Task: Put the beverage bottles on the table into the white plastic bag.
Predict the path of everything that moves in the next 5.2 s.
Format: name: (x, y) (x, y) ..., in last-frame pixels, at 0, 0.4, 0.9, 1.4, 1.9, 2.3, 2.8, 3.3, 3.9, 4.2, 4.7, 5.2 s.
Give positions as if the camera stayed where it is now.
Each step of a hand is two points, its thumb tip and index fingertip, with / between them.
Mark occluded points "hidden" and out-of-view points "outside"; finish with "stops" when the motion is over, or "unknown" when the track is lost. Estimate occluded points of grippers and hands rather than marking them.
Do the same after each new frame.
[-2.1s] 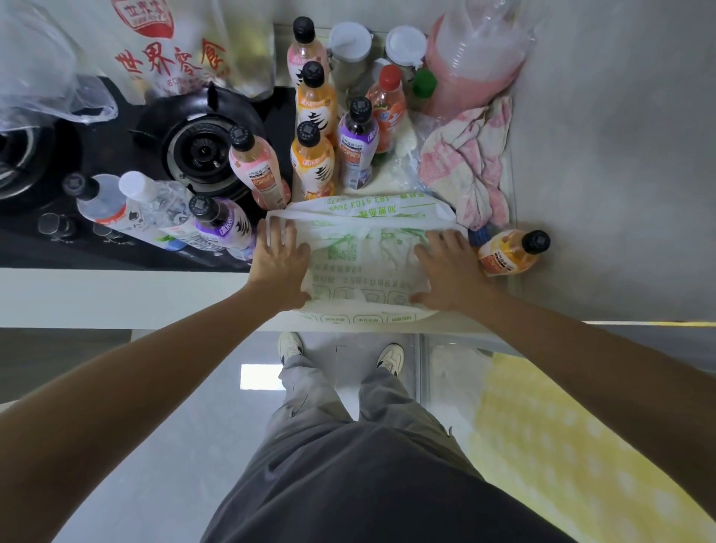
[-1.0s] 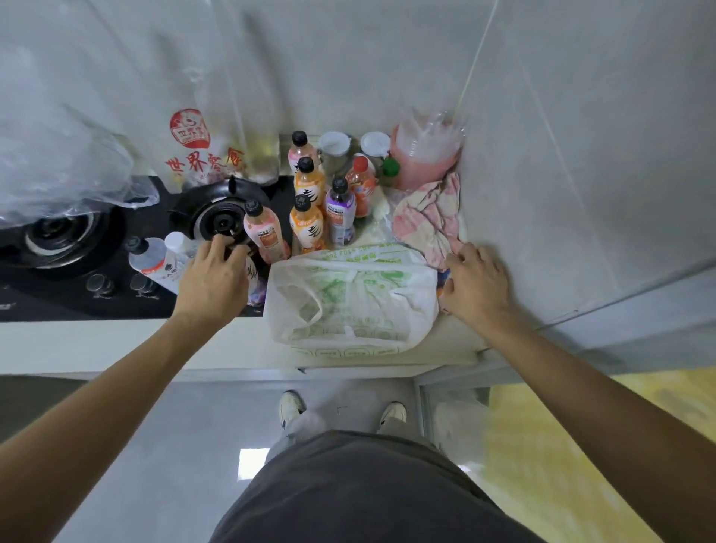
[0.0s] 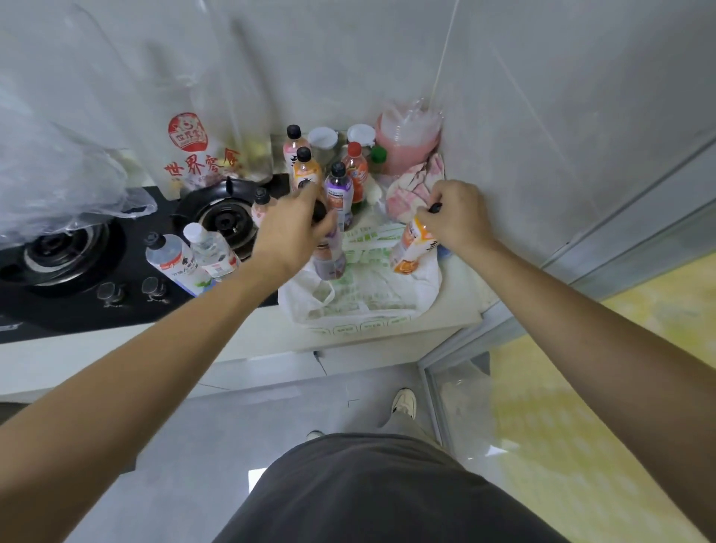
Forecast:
purple drink bottle: (328, 249) (385, 280) (406, 277) (404, 281) (400, 275) stops
orange drink bottle: (415, 241) (394, 239) (385, 229) (387, 230) (388, 232) (387, 238) stops
orange drink bottle: (311, 210) (311, 210) (311, 210) (311, 210) (311, 210) (316, 209) (316, 210) (331, 243) (369, 280) stops
purple drink bottle: (339, 194) (339, 194) (339, 194) (339, 194) (339, 194) (341, 195) (341, 193) (360, 204) (358, 232) (357, 230) (353, 239) (353, 239)
left hand: (332, 211)/(313, 210) (396, 257)/(378, 251) (415, 262)/(404, 250) (415, 265)/(403, 259) (385, 226)/(372, 237) (317, 185)/(298, 181) (320, 185)/(305, 186) (338, 212)/(319, 213) (379, 263)/(367, 254) (379, 263)/(367, 248) (316, 267)/(315, 266) (329, 294)/(332, 264)
right hand: (425, 215)/(433, 216) (394, 223)/(399, 223) (384, 218)/(388, 213) (388, 218)/(387, 213) (370, 202)/(379, 205) (333, 181)/(341, 164) (332, 172)/(344, 166) (353, 180)/(362, 172) (353, 228)/(353, 212) (353, 226)/(355, 213) (320, 217)/(317, 205) (319, 242)/(316, 235)

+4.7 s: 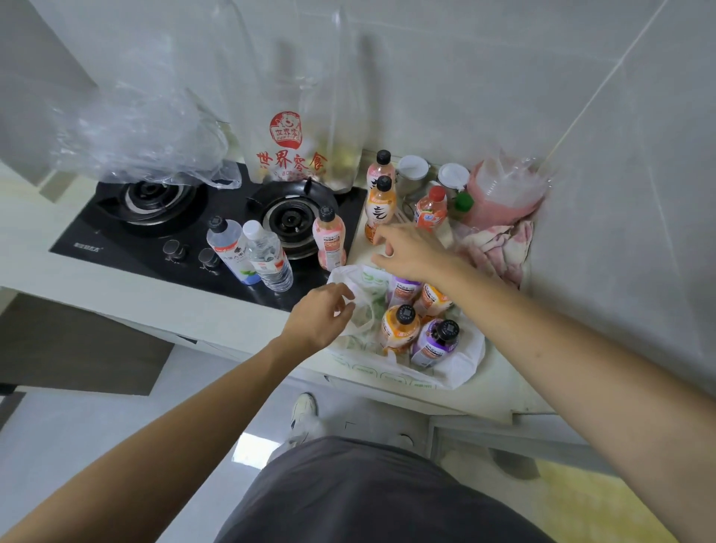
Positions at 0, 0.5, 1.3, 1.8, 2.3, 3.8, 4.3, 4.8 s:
white plastic bag with green print: (392, 330) (385, 327) (363, 311) (365, 309) (373, 319) stops
clear water bottle with white cap: (268, 257) (268, 257) (268, 257) (268, 257) (268, 257) (320, 267) (368, 315) (371, 310)
pink drink bottle: (329, 238) (329, 238) (329, 238) (329, 238) (329, 238) (365, 249) (382, 280) (379, 272)
left hand: (352, 303)/(352, 301) (357, 330)/(371, 301) (322, 329)/(323, 277) (339, 319)/(323, 276) (310, 275)/(296, 255) (323, 235)/(299, 243) (379, 300)/(355, 300) (383, 300)/(363, 288)
right hand: (373, 256)/(376, 242) (366, 276)/(365, 269) (401, 282)/(396, 267) (391, 287)/(400, 266) (337, 239)/(350, 220) (363, 214)/(381, 214) (370, 272)/(386, 264) (372, 270)/(383, 256)

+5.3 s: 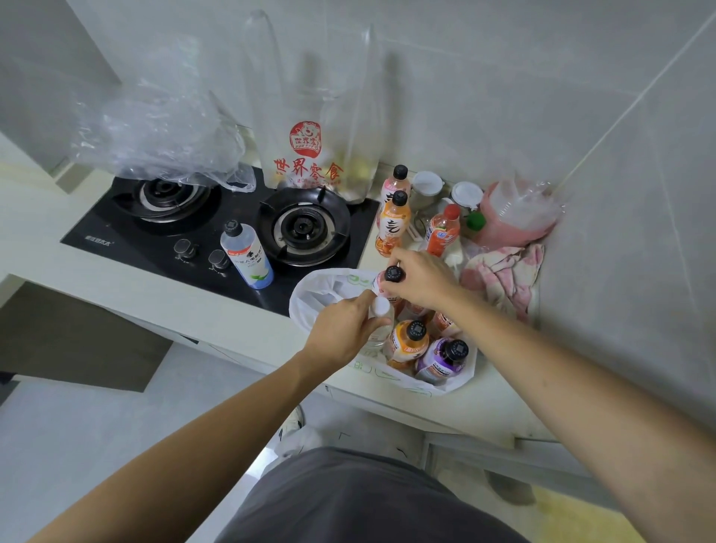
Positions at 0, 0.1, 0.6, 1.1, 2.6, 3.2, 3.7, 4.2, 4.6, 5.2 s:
white plastic bag with green print: (380, 334) (380, 334) (380, 334) (380, 334) (398, 316) (429, 332) (429, 336) (438, 342) (441, 341) (456, 353)
left hand: (387, 315)/(367, 310) (387, 314)/(367, 309) (372, 288)/(362, 296) (456, 308)/(448, 285) (470, 362)/(467, 326) (470, 362)/(470, 323) (470, 363)/(469, 323) (469, 363)/(471, 320) (470, 361)/(471, 320) (482, 337)/(481, 291)
right hand: (383, 288)/(395, 274) (382, 287)/(395, 273) (378, 269)/(394, 268) (467, 270)/(464, 279) (497, 369)/(485, 362) (501, 391)/(513, 344) (471, 373)/(466, 369) (484, 402)/(500, 378) (482, 396)/(490, 366) (505, 331)/(501, 328)

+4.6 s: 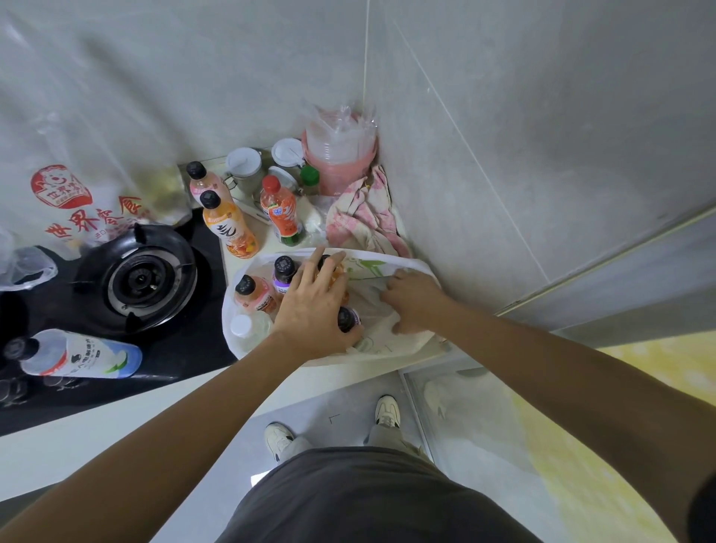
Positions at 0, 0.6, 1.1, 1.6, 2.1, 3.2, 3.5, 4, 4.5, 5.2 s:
orange drink bottle: (228, 225) (228, 225) (237, 228) (245, 235) (251, 210) (381, 311) (383, 320) stops
red drink bottle with red cap: (281, 209) (281, 209) (280, 211) (292, 220) (308, 195) (401, 264) (380, 260) (363, 265) (364, 268) (368, 281)
left hand: (358, 320)/(343, 280) (348, 298)/(327, 254) (233, 219)/(212, 189) (238, 218)/(226, 216) (247, 176)/(229, 170) (395, 303)/(373, 295) (396, 313)/(375, 304) (393, 313)/(374, 303) (395, 314)/(373, 303) (312, 285)/(290, 289)
right hand: (394, 334)/(389, 302) (371, 275)/(368, 273) (264, 206)/(264, 172) (279, 208)/(282, 185) (297, 177)/(310, 165) (393, 262)/(418, 252) (375, 262)/(392, 251) (359, 276)/(366, 258) (360, 275)/(365, 256) (289, 236)/(299, 221)

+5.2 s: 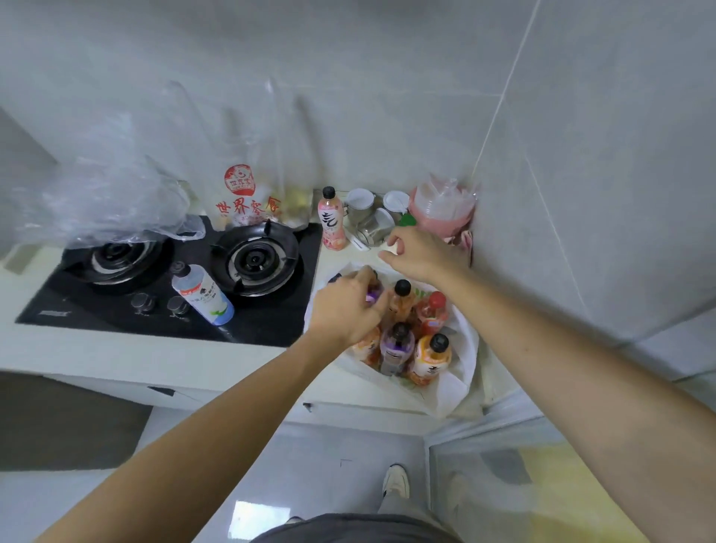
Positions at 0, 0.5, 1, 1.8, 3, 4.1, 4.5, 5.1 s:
white plastic bag with green print: (394, 341) (394, 341) (394, 341) (394, 341) (394, 341) (386, 330) (377, 330) (369, 325)
white and blue bottle with black cap: (202, 293) (202, 293) (207, 297) (280, 262) (330, 245) stops
pink drink bottle: (331, 219) (331, 219) (329, 225) (355, 241) (365, 251) stops
left hand: (388, 288)/(370, 288) (237, 272)/(222, 256) (188, 277)/(180, 272) (274, 239)/(262, 238) (328, 242)/(320, 225) (442, 352)/(444, 310) (443, 349)/(443, 308) (428, 345)/(433, 302)
right hand: (381, 251)/(391, 245) (312, 229)/(314, 213) (321, 209)/(322, 195) (344, 220)/(357, 213) (368, 247)/(376, 237) (450, 317)/(442, 325) (443, 318)/(426, 324) (430, 306)/(416, 309)

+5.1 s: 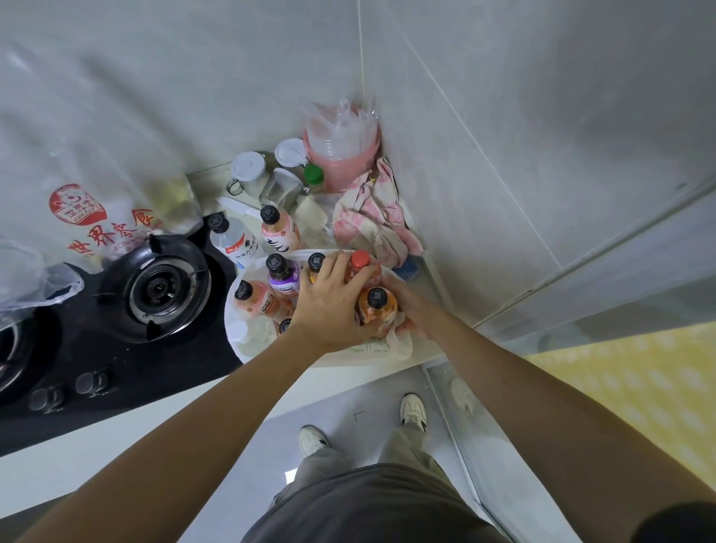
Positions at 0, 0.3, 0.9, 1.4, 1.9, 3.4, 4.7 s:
white plastic bag with green print: (319, 310) (309, 310) (295, 310) (307, 305) stops
left hand: (385, 318)/(373, 266) (369, 317)/(356, 266) (351, 320)/(337, 268) (358, 308)/(339, 273) (356, 308)/(339, 271) (354, 312)/(338, 270) (228, 233)/(215, 225)
right hand: (373, 268)/(361, 273) (358, 272)/(348, 276) (356, 291)/(348, 286) (397, 272)/(401, 274) (421, 263)/(409, 262) (393, 311)/(390, 275) (266, 224)/(274, 213)

